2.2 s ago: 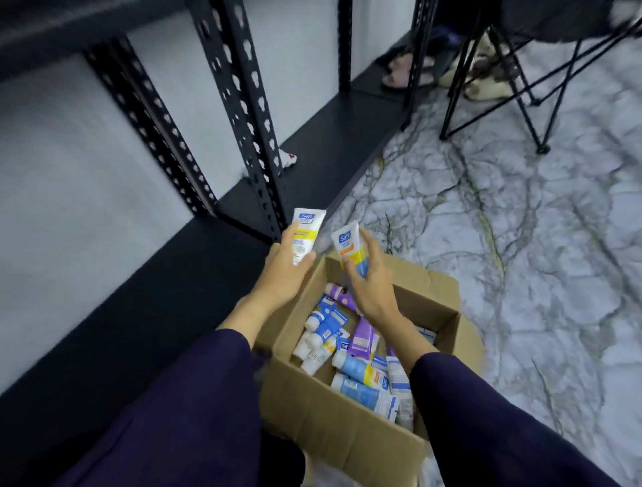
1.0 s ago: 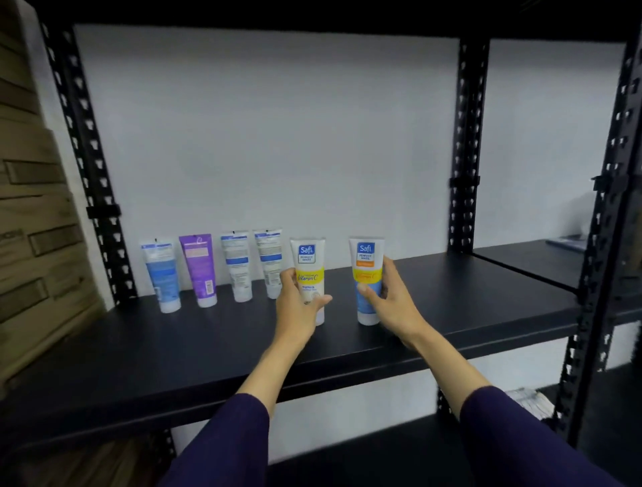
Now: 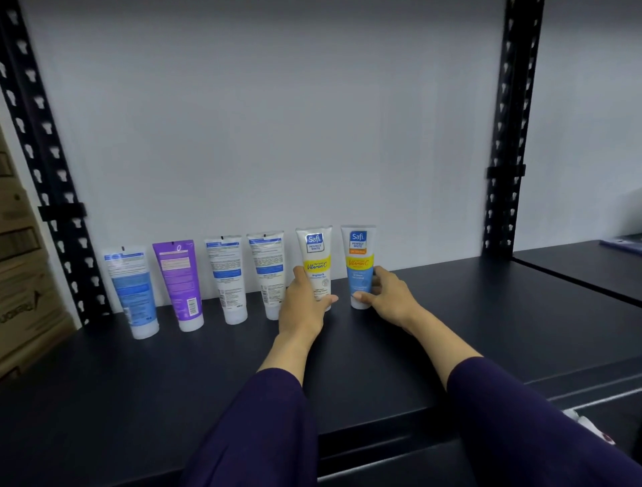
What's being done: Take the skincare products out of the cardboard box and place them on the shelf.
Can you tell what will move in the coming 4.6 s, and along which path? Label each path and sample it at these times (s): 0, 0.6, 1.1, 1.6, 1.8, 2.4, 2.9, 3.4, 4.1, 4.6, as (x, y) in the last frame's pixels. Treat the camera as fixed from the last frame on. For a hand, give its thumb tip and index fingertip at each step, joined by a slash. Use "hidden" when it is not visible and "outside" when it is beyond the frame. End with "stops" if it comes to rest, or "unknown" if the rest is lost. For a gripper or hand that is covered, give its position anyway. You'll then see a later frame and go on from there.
left hand: (336, 295)/(311, 276) (326, 295)/(311, 269) (325, 302)/(308, 280) (289, 305)/(254, 272) (285, 307)/(253, 274) (328, 299)/(304, 278) (333, 317)/(310, 298) (562, 410)/(556, 389) outside outside
right hand: (354, 293)/(359, 274) (355, 298)/(364, 273) (362, 298)/(377, 274) (362, 307)/(374, 289) (361, 308)/(372, 286) (355, 296)/(369, 282) (374, 310)/(386, 285) outside outside outside

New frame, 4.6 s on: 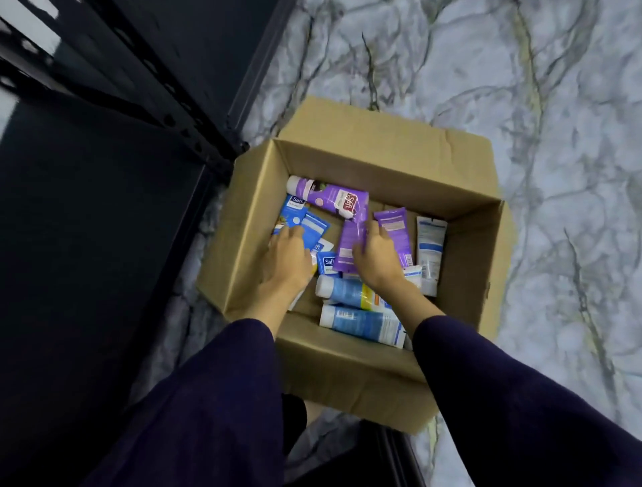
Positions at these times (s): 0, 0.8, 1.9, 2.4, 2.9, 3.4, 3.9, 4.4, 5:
small blue tube with white cap: (292, 212) (299, 217) (300, 201) (284, 219) hidden hidden hidden hidden hidden
purple Safi tube with red logo: (327, 196) (339, 210) (336, 242) (324, 252) outside hidden hidden hidden hidden
left hand: (304, 247)/(298, 226) (304, 238)/(293, 213) (319, 203)/(293, 196) (302, 213)/(270, 203) unknown
right hand: (359, 243)/(366, 221) (350, 231)/(359, 203) (345, 232)/(324, 204) (341, 270)/(351, 241) unknown

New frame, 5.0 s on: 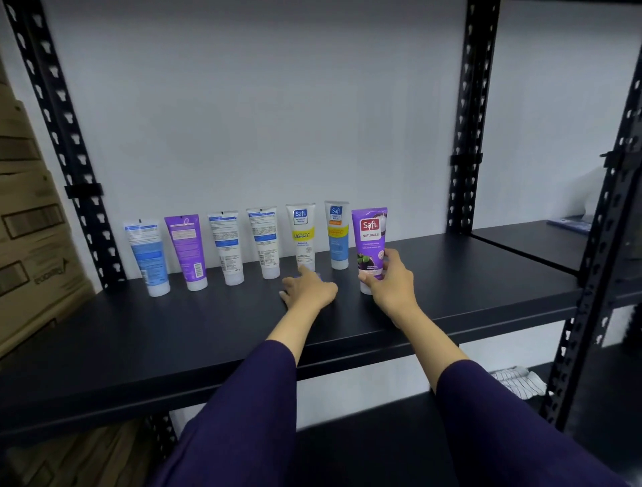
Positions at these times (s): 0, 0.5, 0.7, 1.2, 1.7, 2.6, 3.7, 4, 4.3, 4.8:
small blue tube with white cap: (332, 266) (359, 238) (376, 225) (370, 226) (368, 231) stops
purple Safi tube with red logo: (369, 247) (399, 235) (400, 230) (398, 225) (400, 216) stops
left hand: (334, 289)/(301, 269) (362, 246)/(351, 239) (379, 237)/(370, 232) (376, 247)/(365, 235) (379, 263)/(365, 249) outside outside outside outside outside
right hand: (360, 270)/(378, 250) (389, 257)/(404, 244) (390, 252)/(404, 239) (392, 251)/(404, 237) (412, 259)/(420, 244) outside outside outside outside outside

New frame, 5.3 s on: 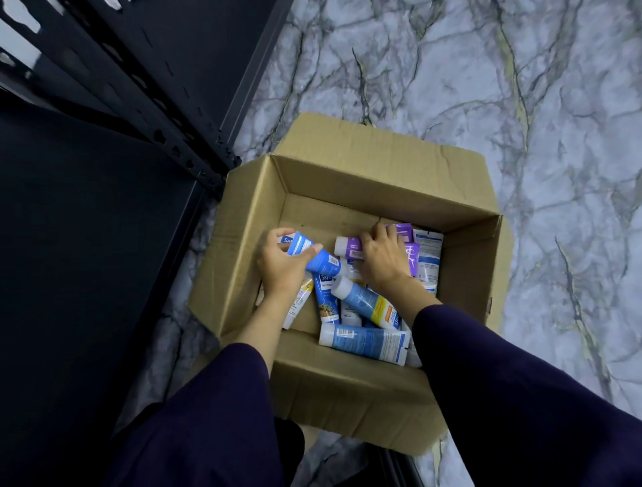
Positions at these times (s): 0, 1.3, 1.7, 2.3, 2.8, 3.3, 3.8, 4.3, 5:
small blue tube with white cap: (315, 256) (313, 246) (300, 241) hidden hidden hidden hidden hidden hidden
purple tube with white cap: (373, 252) (367, 220) (364, 251) hidden hidden hidden hidden hidden hidden
left hand: (321, 247)/(298, 235) (312, 242)/(307, 241) (299, 217)/(279, 205) unknown
right hand: (364, 255)/(364, 230) (371, 223)/(375, 232) (357, 209)/(367, 218) unknown

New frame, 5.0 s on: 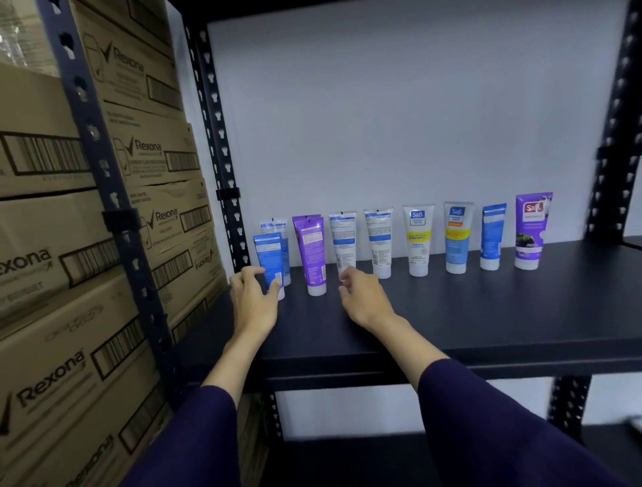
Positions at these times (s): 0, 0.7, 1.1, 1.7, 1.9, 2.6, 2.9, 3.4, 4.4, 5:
white tube with orange-yellow band: outside outside outside outside outside outside outside outside outside (376, 265)
blue, yellow and white tube: outside outside outside outside outside outside outside outside outside (450, 279)
left hand: (278, 280)/(263, 270) outside outside outside outside outside outside outside outside (385, 266)/(372, 239)
right hand: (343, 287)/(342, 277) outside outside outside outside outside outside outside outside (424, 286)/(447, 250)

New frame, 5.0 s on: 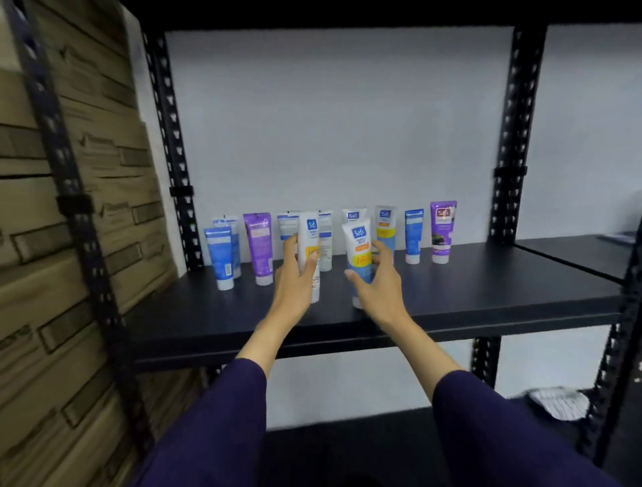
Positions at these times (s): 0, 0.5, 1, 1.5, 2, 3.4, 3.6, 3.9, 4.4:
white tube with orange-yellow band: (310, 253) (291, 254) (290, 244) stops
blue, yellow and white tube: (359, 259) (334, 255) (324, 241) stops
left hand: (316, 253)/(307, 230) (319, 272)/(281, 239) (305, 261)/(285, 234) (311, 267)/(282, 238) (362, 269)/(358, 265) outside outside outside outside
right hand: (347, 269)/(366, 241) (331, 275)/(338, 254) (327, 268)/(330, 249) (335, 272)/(341, 255) (411, 274)/(407, 267) outside outside outside outside

